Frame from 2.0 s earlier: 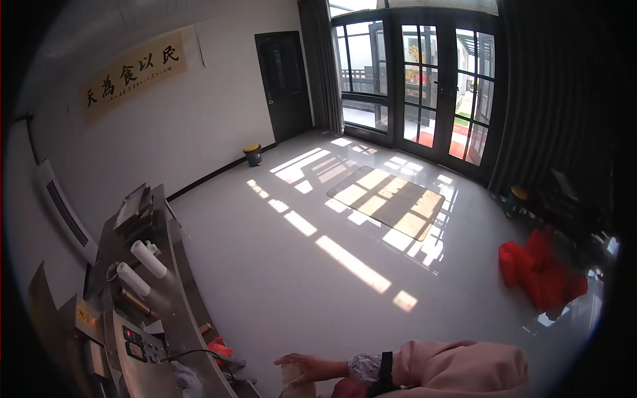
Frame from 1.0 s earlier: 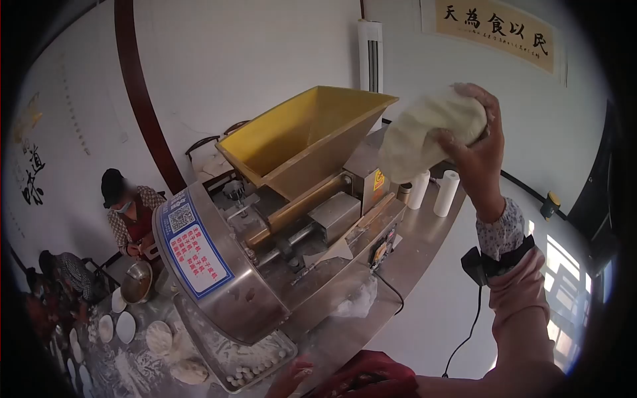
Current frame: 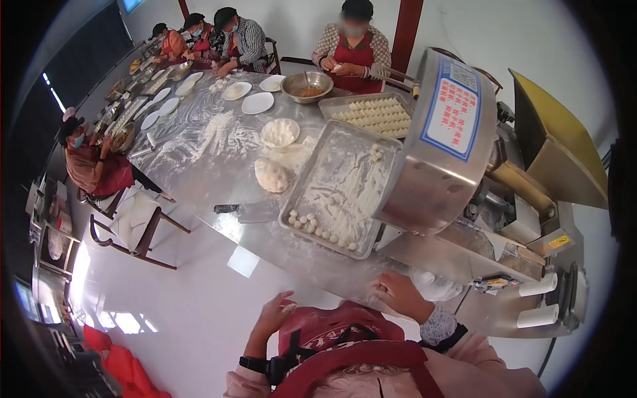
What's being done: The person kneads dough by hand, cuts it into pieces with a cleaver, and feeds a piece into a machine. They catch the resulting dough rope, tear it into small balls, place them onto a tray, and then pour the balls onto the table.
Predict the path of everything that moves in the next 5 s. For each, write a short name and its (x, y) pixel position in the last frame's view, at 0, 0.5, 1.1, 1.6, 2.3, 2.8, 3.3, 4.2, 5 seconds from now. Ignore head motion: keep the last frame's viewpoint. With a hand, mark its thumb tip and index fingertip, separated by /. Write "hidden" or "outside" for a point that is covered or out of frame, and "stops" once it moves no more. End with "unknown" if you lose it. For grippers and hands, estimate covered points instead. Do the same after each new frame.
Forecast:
large oval lump of dough: (271, 175) (271, 175) (271, 175) (271, 175) (271, 175) (271, 175) (271, 175) (271, 170) (254, 182)
handful of small dough balls: (318, 231) (318, 231) (318, 231) (318, 231) (318, 231) (318, 231) (311, 204) (312, 218) (295, 190)
left hand: (294, 306)/(292, 293) (201, 301)/(202, 292) (226, 200)/(231, 194) (278, 136)/(281, 131) (342, 139)/(346, 140) (334, 192)/(341, 191) (322, 181)/(328, 182) (267, 167)/(273, 160) (249, 182)/(255, 166)
right hand: (375, 293)/(372, 286) (263, 285)/(265, 280) (309, 258)/(312, 261) (315, 246)/(314, 247) (324, 240)/(318, 246) (323, 240)/(317, 247) (324, 207)/(331, 212) (325, 219)/(339, 205) (251, 187)/(264, 171)

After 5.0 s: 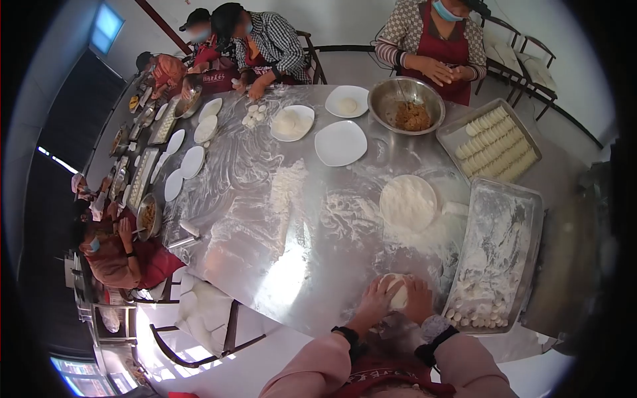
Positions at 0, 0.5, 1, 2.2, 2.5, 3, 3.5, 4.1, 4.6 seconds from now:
large oval lump of dough: (396, 293) (412, 267) stops
handful of small dough balls: (476, 319) (479, 315) (469, 312) (472, 315) (487, 306) (479, 284) (276, 230) (244, 211) (244, 211)
left hand: (395, 302)/(400, 281) (406, 293)/(414, 280) (454, 324)/(457, 305) (468, 305)/(464, 299) (494, 291)/(492, 289) (477, 273)/(476, 268) (261, 219)/(264, 216) (265, 231)/(263, 218) (295, 195)/(295, 184)
right hand: (397, 304)/(409, 276) (462, 313)/(478, 296) (462, 333)/(480, 310) (472, 332)/(494, 301) (477, 319)/(499, 293) (466, 295)/(486, 273) (263, 236)/(270, 213) (294, 174)/(298, 160) (318, 211)/(315, 199)

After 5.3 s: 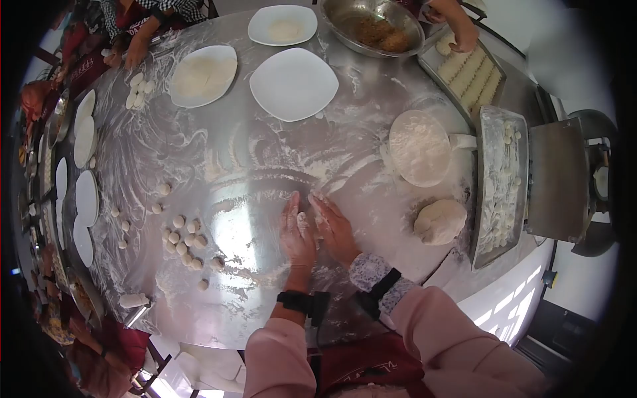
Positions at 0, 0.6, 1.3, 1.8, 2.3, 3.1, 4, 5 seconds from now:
small round dough piece: (93, 163) (93, 163) (93, 163) (93, 163) (93, 163) (93, 163) (97, 155) (134, 131)
left hand: (297, 216)/(293, 197) (411, 293)/(408, 264) (433, 290)/(430, 273) (414, 298)/(411, 282) (212, 309)/(186, 300) (147, 189)/(138, 174) (103, 147)/(97, 151) (147, 209)/(143, 197)
right hand: (321, 218)/(316, 195) (363, 293)/(362, 269) (521, 198)/(530, 191) (496, 216)/(503, 190) (349, 251)/(346, 221) (242, 184)/(236, 155) (239, 183)/(238, 156) (244, 186)/(240, 157)

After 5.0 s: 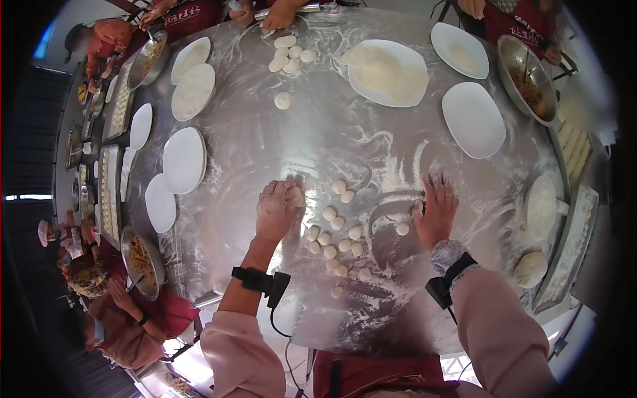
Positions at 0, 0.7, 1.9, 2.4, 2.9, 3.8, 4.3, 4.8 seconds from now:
left hand: (295, 200)/(294, 185) (262, 175)/(249, 155) (293, 180)/(290, 166) (319, 150)/(317, 124) (334, 198)/(341, 181) (320, 179)/(322, 160) (326, 212)/(321, 196) (354, 189)/(359, 163)

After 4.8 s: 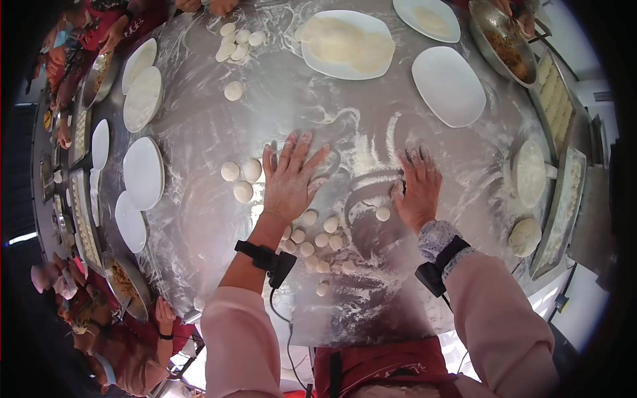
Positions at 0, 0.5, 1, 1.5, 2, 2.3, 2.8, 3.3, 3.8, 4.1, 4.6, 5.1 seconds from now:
left hand: (322, 178)/(324, 147) (278, 236)/(284, 218) (273, 233)/(269, 214) (270, 183)/(252, 159) (301, 196)/(292, 178) (328, 170)/(327, 138) (294, 255)/(287, 236) (289, 232)/(278, 208) (302, 245)/(305, 226) (302, 222)/(295, 206) (310, 192)/(318, 165) (362, 196)/(369, 166)

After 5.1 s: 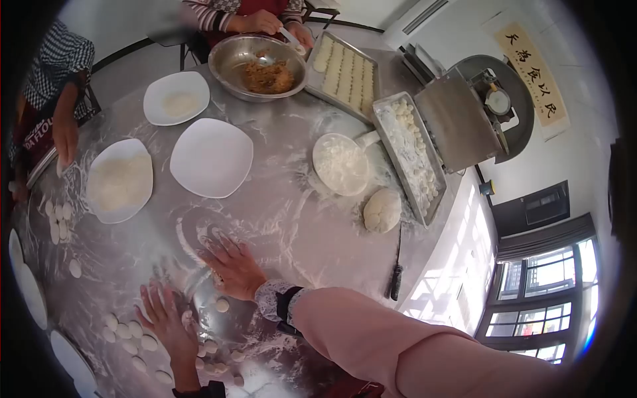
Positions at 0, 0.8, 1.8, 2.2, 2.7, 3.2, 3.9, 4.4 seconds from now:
left hand: (190, 307)/(174, 284) (352, 173)/(352, 151) (419, 171)/(415, 163) (427, 199)/(426, 186) (428, 233)/(425, 221) (423, 270)/(418, 261) (419, 285)/(415, 276) (417, 286)/(412, 277)
right hand: (217, 282)/(202, 251) (397, 228)/(387, 218) (410, 154)/(408, 137) (418, 171)/(415, 158) (426, 207)/(421, 195) (431, 202)/(430, 192) (428, 198)/(427, 190) (423, 213)/(420, 203)

